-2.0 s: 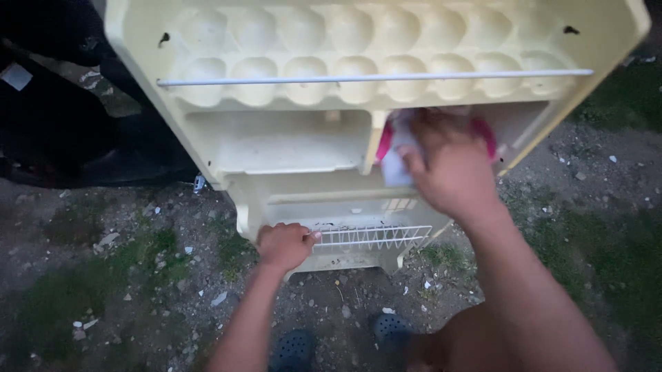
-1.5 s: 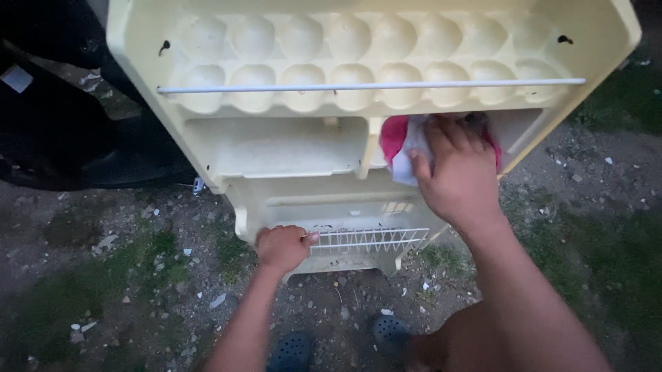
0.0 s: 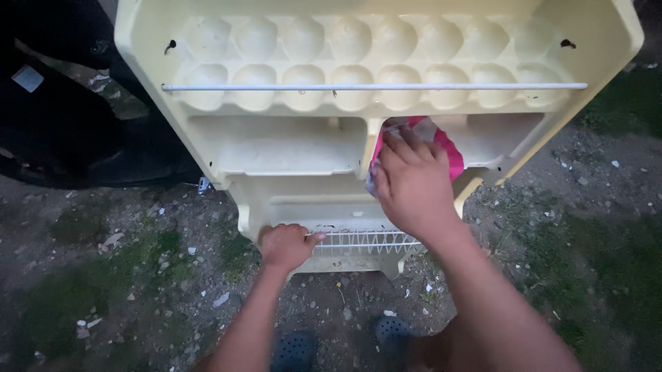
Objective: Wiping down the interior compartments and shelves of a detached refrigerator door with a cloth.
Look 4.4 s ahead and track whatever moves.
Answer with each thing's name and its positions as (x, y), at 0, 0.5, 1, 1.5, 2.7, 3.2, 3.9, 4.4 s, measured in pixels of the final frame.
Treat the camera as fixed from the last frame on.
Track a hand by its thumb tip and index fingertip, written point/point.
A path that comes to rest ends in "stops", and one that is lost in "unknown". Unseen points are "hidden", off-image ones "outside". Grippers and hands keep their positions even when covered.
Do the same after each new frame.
pink and white cloth: (416, 145) (547, 142) (522, 95) (530, 81) (518, 13) (496, 66) (457, 43) (387, 48)
right hand: (378, 171)/(381, 144) (544, 160)/(571, 141) (532, 140)/(543, 90) (571, 99)/(551, 50) (515, 51)/(506, 28) (504, 89)/(476, 50) (469, 30)/(455, 31) (395, 15)/(388, 19)

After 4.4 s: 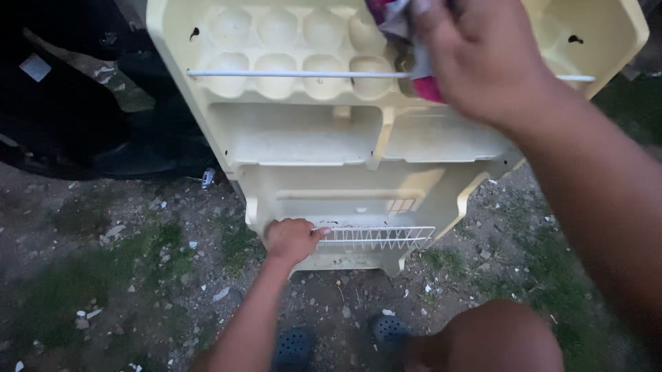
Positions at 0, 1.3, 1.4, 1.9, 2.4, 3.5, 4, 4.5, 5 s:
pink and white cloth: (409, 41) (313, 64) (330, 56) (456, 30) (526, 30) (536, 64) (447, 134) (428, 143) (422, 146)
right hand: (419, 10)/(411, 14) (325, 74)/(315, 54) (344, 42)/(342, 37) (486, 16)/(464, 17) (511, 66)/(503, 53) (560, 52)/(541, 27) (449, 170)/(446, 137) (424, 151)/(414, 144) (426, 169)/(414, 147)

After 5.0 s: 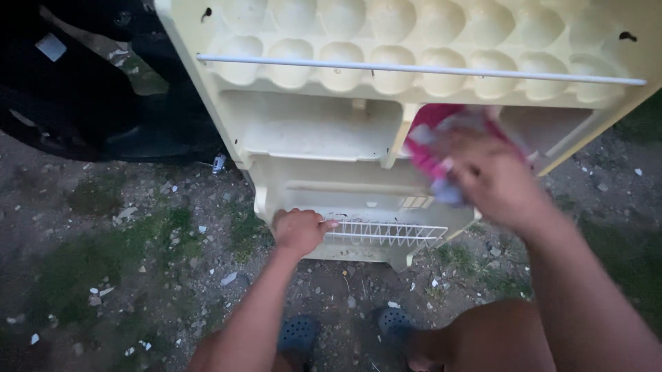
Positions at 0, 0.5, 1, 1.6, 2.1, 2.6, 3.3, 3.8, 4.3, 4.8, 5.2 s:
pink and white cloth: (440, 143) (444, 136) (453, 138) (465, 137) (472, 132) (461, 138) (464, 138) (448, 140) (448, 138) (450, 133) (478, 134)
right hand: (443, 167)/(431, 143) (410, 174)/(405, 141) (427, 154)/(423, 125) (429, 158)/(440, 122) (448, 152)/(450, 131) (439, 169)/(431, 136) (438, 160)/(445, 122) (431, 176)/(429, 147) (413, 165)/(413, 134) (419, 142)/(424, 129) (467, 152)/(468, 130)

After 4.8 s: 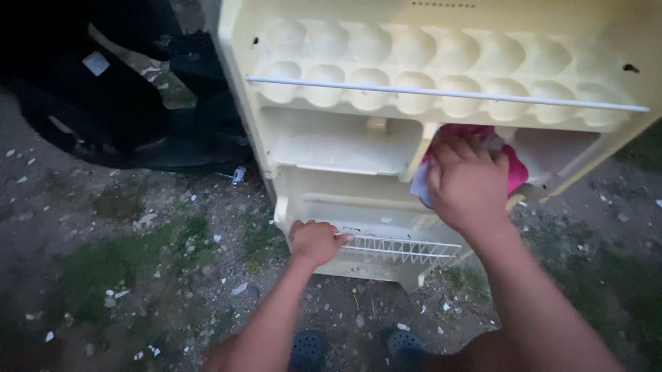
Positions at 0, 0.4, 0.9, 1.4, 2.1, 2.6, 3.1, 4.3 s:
pink and white cloth: (465, 157) (492, 159) (479, 165) (499, 158) (496, 163) (354, 158) (351, 157) (471, 166)
right hand: (436, 164)/(440, 152) (481, 175)/(483, 155) (461, 201)/(458, 152) (480, 196)/(478, 172) (468, 194)/(474, 152) (334, 192)/(333, 147) (307, 220)/(307, 161) (465, 168)/(471, 143)

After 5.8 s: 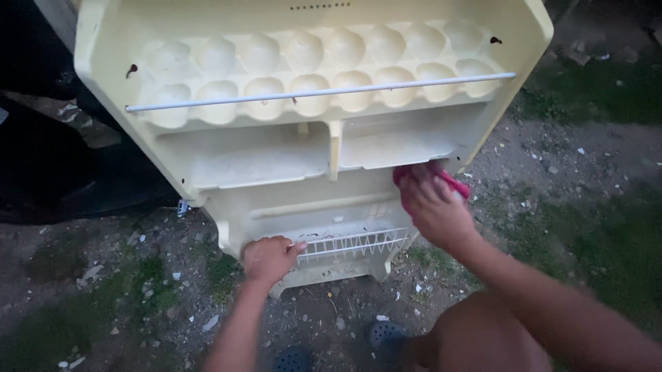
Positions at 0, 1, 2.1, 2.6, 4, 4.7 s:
pink and white cloth: (426, 184) (409, 225) (407, 209) (416, 198) (371, 235) (345, 242)
left hand: (304, 246)/(287, 255) (297, 250)/(282, 254) (301, 249)/(283, 255) (304, 249)/(289, 253) (312, 246)/(302, 250) (311, 246)/(301, 249)
right hand: (419, 213)/(404, 189) (425, 208)/(409, 215) (411, 217)/(425, 202) (417, 199)/(429, 185) (348, 247)/(347, 222) (360, 242)/(344, 232)

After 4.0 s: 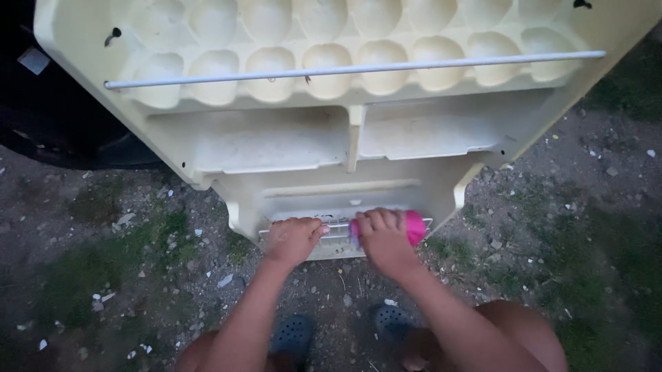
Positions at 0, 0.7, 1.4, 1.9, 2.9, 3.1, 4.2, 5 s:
pink and white cloth: (393, 225) (364, 230) (449, 177) (456, 182) (440, 200) (453, 201) (444, 210) (435, 200)
right hand: (366, 235)/(368, 208) (381, 232)/(364, 219) (444, 190)/(437, 181) (474, 193)/(476, 173) (461, 213)/(465, 204) (467, 211)/(465, 200) (442, 199)/(458, 192) (441, 206)/(460, 196)

